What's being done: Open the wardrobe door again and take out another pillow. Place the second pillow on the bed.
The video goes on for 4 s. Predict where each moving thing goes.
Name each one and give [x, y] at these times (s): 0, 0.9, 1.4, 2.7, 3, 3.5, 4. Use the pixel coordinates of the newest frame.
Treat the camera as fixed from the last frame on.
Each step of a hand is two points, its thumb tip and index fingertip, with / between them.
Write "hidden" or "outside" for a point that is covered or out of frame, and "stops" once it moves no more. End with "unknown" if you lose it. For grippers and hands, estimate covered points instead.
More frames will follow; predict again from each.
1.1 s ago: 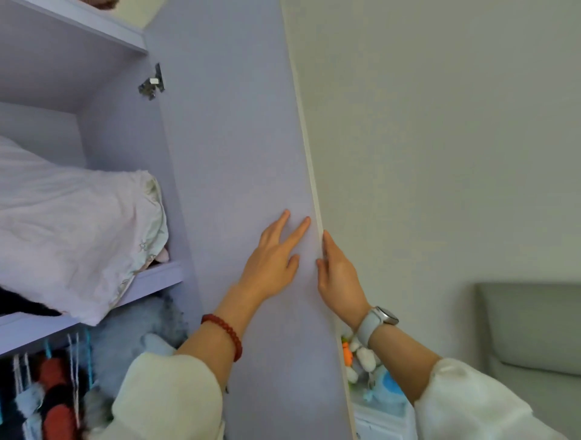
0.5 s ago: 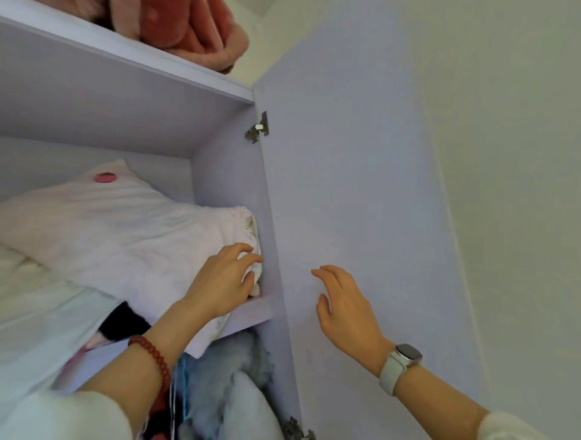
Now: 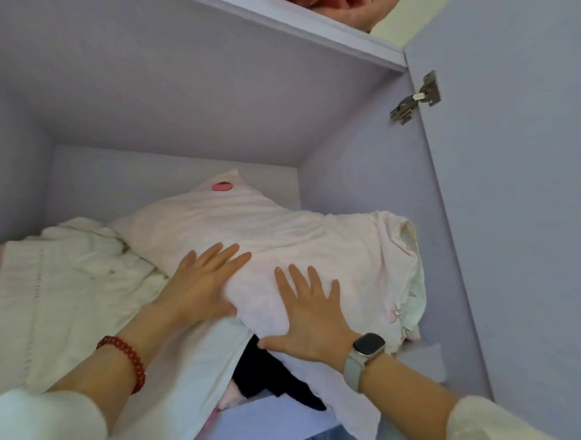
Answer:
pale pink cartoon-print pillow with strawberry patch: [277, 259] [229, 425] [250, 421] hidden hidden hidden hidden
left hand: [239, 309]/[247, 252] outside/[350, 432] [294, 318]/[287, 282] [383, 355]/[347, 371] outside unknown
right hand: [260, 337]/[279, 265] outside [347, 358]/[345, 318] [487, 419]/[487, 407] unknown

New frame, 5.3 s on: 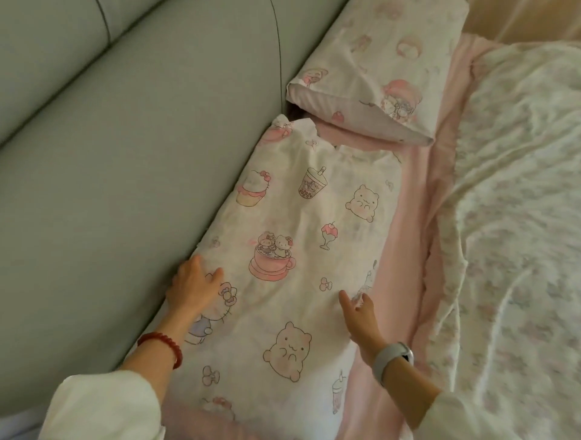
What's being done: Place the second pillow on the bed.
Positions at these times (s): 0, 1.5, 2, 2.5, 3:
pale pink cartoon-print pillow with strawberry patch: [281, 277] [306, 230] [295, 263] [295, 278] [297, 279]
left hand: [222, 269]/[200, 261] [185, 273]/[183, 294] [215, 278]/[201, 271] [210, 297]/[190, 280] [262, 270]/[248, 242]
right hand: [337, 291]/[355, 291] [370, 333]/[379, 327] [342, 316]/[369, 314] [340, 350]/[370, 329] [342, 279]/[348, 254]

